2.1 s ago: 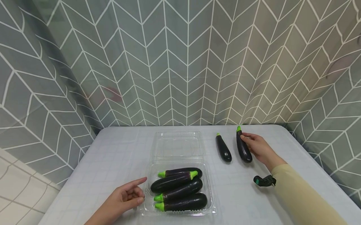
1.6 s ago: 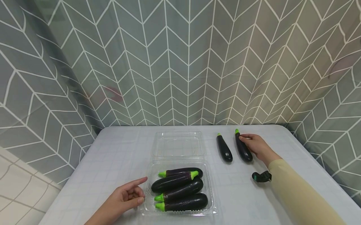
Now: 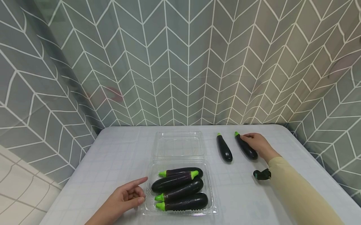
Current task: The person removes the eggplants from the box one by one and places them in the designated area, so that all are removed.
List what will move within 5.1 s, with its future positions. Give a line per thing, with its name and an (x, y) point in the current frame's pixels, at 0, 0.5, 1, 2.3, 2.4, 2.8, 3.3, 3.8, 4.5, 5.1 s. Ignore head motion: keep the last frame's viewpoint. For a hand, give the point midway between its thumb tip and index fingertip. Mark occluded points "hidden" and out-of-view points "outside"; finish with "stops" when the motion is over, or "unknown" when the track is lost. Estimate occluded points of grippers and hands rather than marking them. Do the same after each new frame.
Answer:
right hand: (243, 137) (244, 137) (251, 128) (217, 142) (213, 143) (203, 151) (193, 161) (187, 170) (182, 178) (185, 177)

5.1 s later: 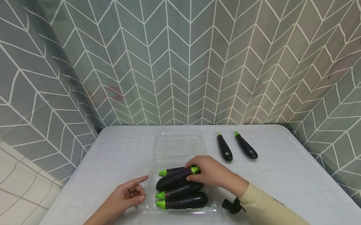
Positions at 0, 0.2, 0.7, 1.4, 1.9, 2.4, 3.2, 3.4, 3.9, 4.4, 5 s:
dark purple eggplant: (176, 179) (178, 176) (183, 170) (196, 165) (207, 163) (225, 161) (249, 154) (256, 151) (266, 145) stops
right hand: (185, 176) (185, 173) (190, 159) (199, 152) (211, 147) (226, 144) (248, 137) (254, 135) (266, 129) (267, 129) (263, 130)

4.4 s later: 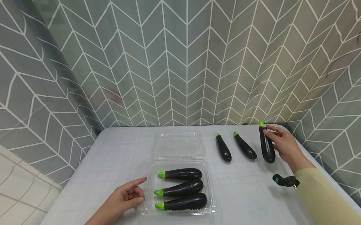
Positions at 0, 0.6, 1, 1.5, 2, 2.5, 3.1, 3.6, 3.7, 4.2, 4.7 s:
dark purple eggplant: (267, 144) (264, 145) (264, 146) (263, 146) (262, 147) (257, 147) stops
right hand: (266, 129) (261, 130) (259, 134) (257, 134) (257, 135) (256, 137) (257, 138) (257, 137) (258, 136) (259, 128) (249, 129)

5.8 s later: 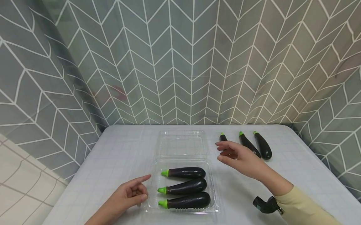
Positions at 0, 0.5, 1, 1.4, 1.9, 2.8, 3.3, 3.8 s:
dark purple eggplant: (184, 187) (184, 187) (184, 187) (184, 188) (183, 187) (181, 183) (183, 174) (194, 167)
right hand: (217, 153) (203, 162) (192, 175) (184, 185) (183, 189) (179, 186) (181, 176) (194, 166)

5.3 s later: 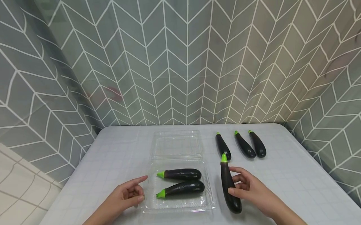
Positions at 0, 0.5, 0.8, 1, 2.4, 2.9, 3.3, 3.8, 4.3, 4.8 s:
dark purple eggplant: (228, 186) (233, 186) (233, 186) (233, 187) (237, 189) (237, 191) (238, 191) (238, 190) (235, 194) (235, 194)
right hand: (229, 179) (233, 181) (234, 182) (234, 182) (237, 182) (236, 184) (235, 185) (235, 184) (240, 176) (234, 165)

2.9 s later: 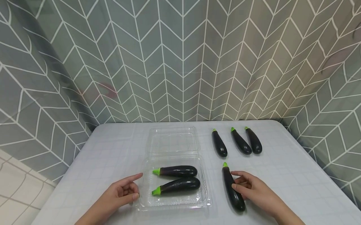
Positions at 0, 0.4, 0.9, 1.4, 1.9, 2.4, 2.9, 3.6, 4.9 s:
right hand: (232, 181) (231, 182) (231, 182) (236, 173) (230, 163) (209, 157) (191, 157) (176, 166) (171, 173)

